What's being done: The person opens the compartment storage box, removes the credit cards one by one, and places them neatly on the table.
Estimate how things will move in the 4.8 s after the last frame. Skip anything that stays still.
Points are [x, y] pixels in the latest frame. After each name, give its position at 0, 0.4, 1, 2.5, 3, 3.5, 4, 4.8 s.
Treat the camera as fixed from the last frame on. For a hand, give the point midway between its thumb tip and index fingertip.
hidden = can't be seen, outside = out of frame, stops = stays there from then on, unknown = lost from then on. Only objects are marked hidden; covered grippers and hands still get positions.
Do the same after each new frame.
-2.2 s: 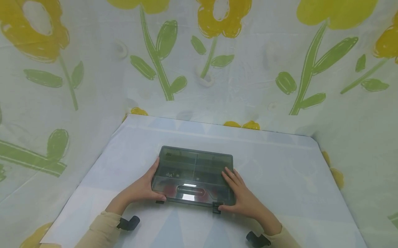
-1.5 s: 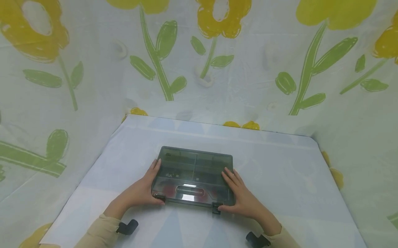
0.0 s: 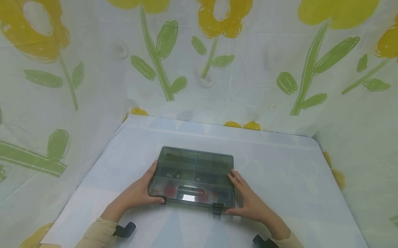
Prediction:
translucent gray compartment storage box with hinged lid: [193, 176] [193, 176] [192, 176] [192, 176] [192, 176] [193, 175] [193, 171] [194, 166]
left hand: [159, 181] [158, 181] [157, 180] [152, 160] [151, 151] [152, 140] [153, 130] [159, 126]
right hand: [226, 193] [228, 194] [229, 192] [235, 173] [236, 164] [238, 151] [241, 137] [241, 126]

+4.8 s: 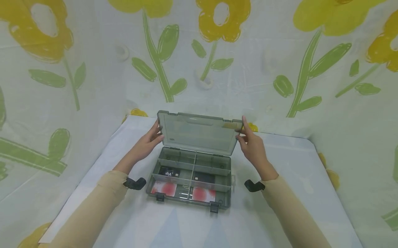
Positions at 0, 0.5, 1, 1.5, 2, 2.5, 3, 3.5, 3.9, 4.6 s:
left hand: [159, 127] [162, 126] [165, 128] [165, 132] [166, 138] [166, 140] [166, 141] [165, 142] [165, 145] [164, 156]
right hand: [239, 127] [238, 127] [233, 134] [231, 138] [229, 142] [227, 146] [227, 147] [228, 148] [229, 149] [230, 151]

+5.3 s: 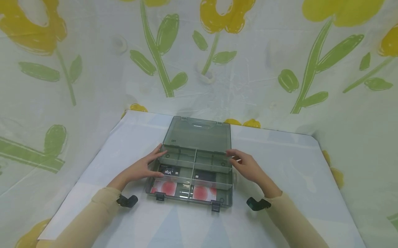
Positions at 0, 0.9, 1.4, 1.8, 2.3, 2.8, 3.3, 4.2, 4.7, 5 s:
right hand: [226, 157] [217, 172] [214, 175] [210, 175] [210, 175] [209, 175] [210, 175] stops

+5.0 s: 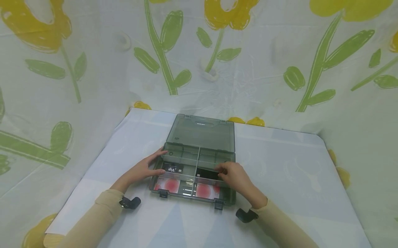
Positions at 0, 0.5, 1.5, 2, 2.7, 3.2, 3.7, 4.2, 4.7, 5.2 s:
black credit card with chip: [208, 174] [208, 175] [208, 173] [209, 173] [212, 171] [219, 171] [230, 169] [246, 166] [254, 168] [254, 168]
right hand: [216, 174] [215, 175] [213, 172] [213, 171] [215, 168] [223, 167] [235, 165] [251, 162] [260, 164] [258, 165]

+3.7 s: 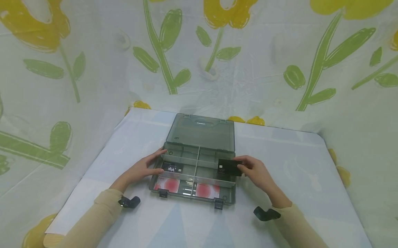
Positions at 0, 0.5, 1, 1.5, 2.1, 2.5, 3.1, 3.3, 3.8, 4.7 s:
black credit card with chip: [229, 168] [246, 165] [254, 168] stops
right hand: [235, 164] [251, 161] [260, 163] [258, 165] [259, 165] [259, 164] [259, 164] [257, 164] [250, 165] [229, 177]

